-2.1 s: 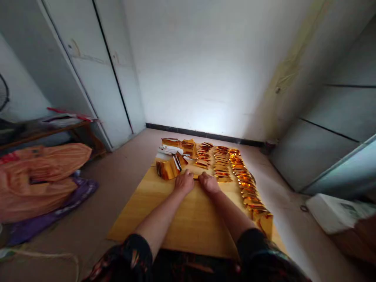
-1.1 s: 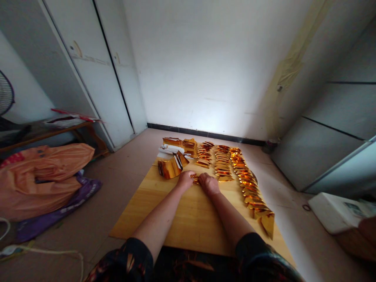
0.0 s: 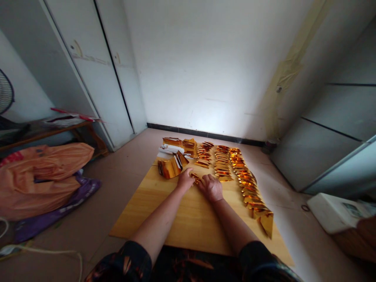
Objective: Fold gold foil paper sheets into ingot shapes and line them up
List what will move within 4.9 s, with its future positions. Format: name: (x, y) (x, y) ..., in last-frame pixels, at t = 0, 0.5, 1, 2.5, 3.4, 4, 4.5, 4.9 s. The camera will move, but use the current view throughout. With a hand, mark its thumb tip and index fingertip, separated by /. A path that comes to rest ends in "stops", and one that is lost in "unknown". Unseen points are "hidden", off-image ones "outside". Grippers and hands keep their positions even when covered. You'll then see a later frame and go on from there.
folded gold foil ingot: (197, 178) (196, 179) (199, 180) (216, 187) (225, 184) stops
left hand: (193, 179)/(193, 169) (194, 180)/(193, 169) (194, 178)/(191, 169) (209, 189)/(205, 179) (206, 190)/(206, 185) stops
right hand: (200, 181)/(203, 181) (200, 180)/(202, 182) (206, 182)/(206, 182) (224, 187)/(224, 191) (233, 183)/(231, 185) (231, 183)/(230, 182) (225, 190)/(222, 187) (228, 190)/(225, 187)

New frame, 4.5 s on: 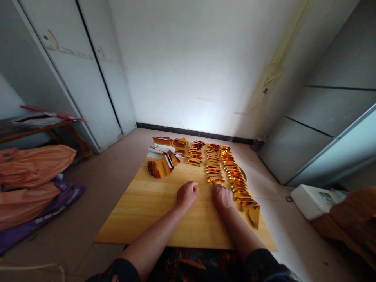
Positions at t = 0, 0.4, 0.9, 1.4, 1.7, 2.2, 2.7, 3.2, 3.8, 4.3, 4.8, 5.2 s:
gold foil sheet with white back: hidden hidden hidden hidden hidden hidden (158, 165) (158, 164) (157, 156) (171, 170) (180, 185) (187, 192)
left hand: (196, 189)/(198, 185) (195, 189)/(198, 186) (195, 189)/(198, 186) (195, 190)/(197, 187) (195, 189)/(198, 186) (170, 177)/(172, 176) (168, 172)/(166, 173) (166, 170)/(165, 172) (161, 160)/(159, 167) (168, 169)/(173, 168) (168, 179)/(170, 174) (177, 193)/(180, 187)
right hand: (215, 186)/(213, 184) (218, 187)/(215, 184) (216, 186)/(213, 184) (215, 186)/(213, 186) (216, 187)/(213, 183) (194, 198)/(193, 198) (186, 194)/(187, 195) (186, 193)/(187, 195) (187, 193)/(187, 195) (186, 175)/(184, 170) (190, 186)/(188, 175) (197, 179)/(194, 170)

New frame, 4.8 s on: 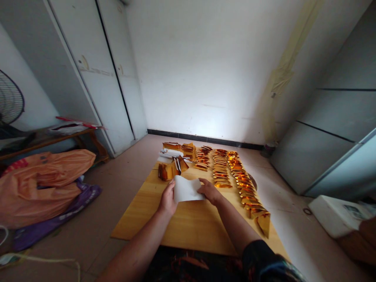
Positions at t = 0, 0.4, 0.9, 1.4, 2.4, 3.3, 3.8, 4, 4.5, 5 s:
gold foil sheet with white back: (188, 189) (195, 196) (194, 191) (193, 191) (194, 188) (195, 190) stops
left hand: (176, 182)/(179, 178) (185, 196)/(188, 190) (185, 195)/(185, 191) (187, 198)/(189, 199) (188, 184)/(186, 182) (191, 190)/(189, 189) (189, 196)/(190, 189) (189, 197)/(190, 189) (182, 195)/(190, 190) (189, 200)/(190, 189)
right hand: (197, 190)/(196, 180) (204, 184)/(201, 175) (195, 205)/(191, 197) (201, 204)/(196, 201) (200, 185)/(201, 185) (202, 188)/(200, 188) (194, 196)/(197, 193) (195, 198)/(197, 194) (203, 196)/(198, 199) (199, 199)/(200, 199)

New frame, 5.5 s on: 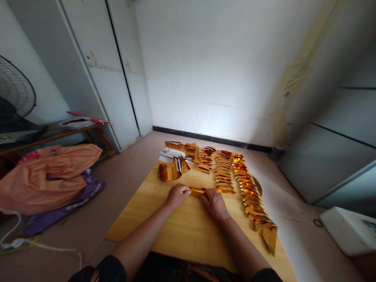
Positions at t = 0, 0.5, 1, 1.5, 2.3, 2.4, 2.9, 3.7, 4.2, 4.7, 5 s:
left hand: (189, 191)/(190, 193) (190, 187)/(191, 187) (190, 188)/(189, 184) (192, 190)/(191, 189) (187, 191)/(192, 188) (187, 191)/(193, 187) (186, 192)/(191, 188) (189, 194)/(191, 195) (189, 196)/(193, 196) (188, 195)/(194, 188) (191, 194)/(194, 186)
right hand: (204, 196)/(203, 198) (205, 189)/(204, 186) (205, 189)/(205, 189) (201, 191)/(201, 191) (210, 195)/(204, 193) (210, 195)/(205, 191) (208, 192)/(205, 191) (206, 194)/(204, 197) (206, 196)/(205, 197) (205, 196)/(205, 192) (203, 189)/(206, 186)

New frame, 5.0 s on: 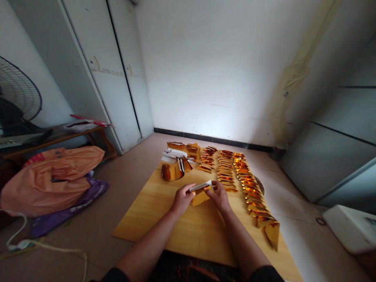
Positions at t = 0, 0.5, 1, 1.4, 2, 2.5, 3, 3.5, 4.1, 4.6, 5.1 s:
left hand: (194, 193)/(196, 185) (196, 191)/(192, 196) (195, 187)/(192, 189) (194, 184)/(192, 185) (195, 184)/(191, 186) (194, 187)/(194, 188) (193, 186)/(195, 185) (194, 197)/(194, 193) (189, 198)/(195, 191) (187, 200)/(194, 194) (190, 197)/(193, 193)
right hand: (206, 188)/(209, 185) (205, 187)/(206, 192) (205, 188)/(204, 190) (205, 188)/(206, 186) (204, 192)/(208, 195) (206, 193)/(207, 197) (207, 195)/(203, 194) (201, 197)/(203, 199) (208, 199)/(206, 199) (210, 197)/(206, 197) (203, 196)/(202, 198)

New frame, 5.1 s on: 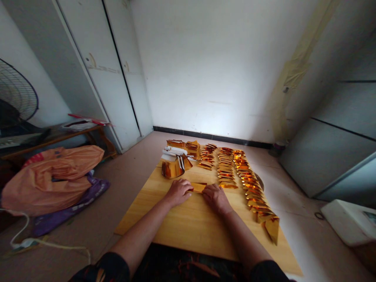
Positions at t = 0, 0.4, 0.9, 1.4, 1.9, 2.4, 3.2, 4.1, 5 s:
left hand: (191, 194)/(194, 190) (189, 184)/(191, 183) (188, 186)/(194, 182) (186, 187)/(190, 175) (186, 190)/(188, 190) (188, 182)/(188, 184) (187, 183)/(188, 182) (190, 188)/(190, 185) (190, 188)/(190, 185)
right hand: (204, 193)/(202, 195) (205, 183)/(204, 184) (205, 183)/(206, 185) (206, 184)/(204, 185) (203, 188)/(201, 189) (203, 184)/(204, 186) (204, 185)/(204, 184) (197, 188)/(201, 186) (208, 188)/(204, 185)

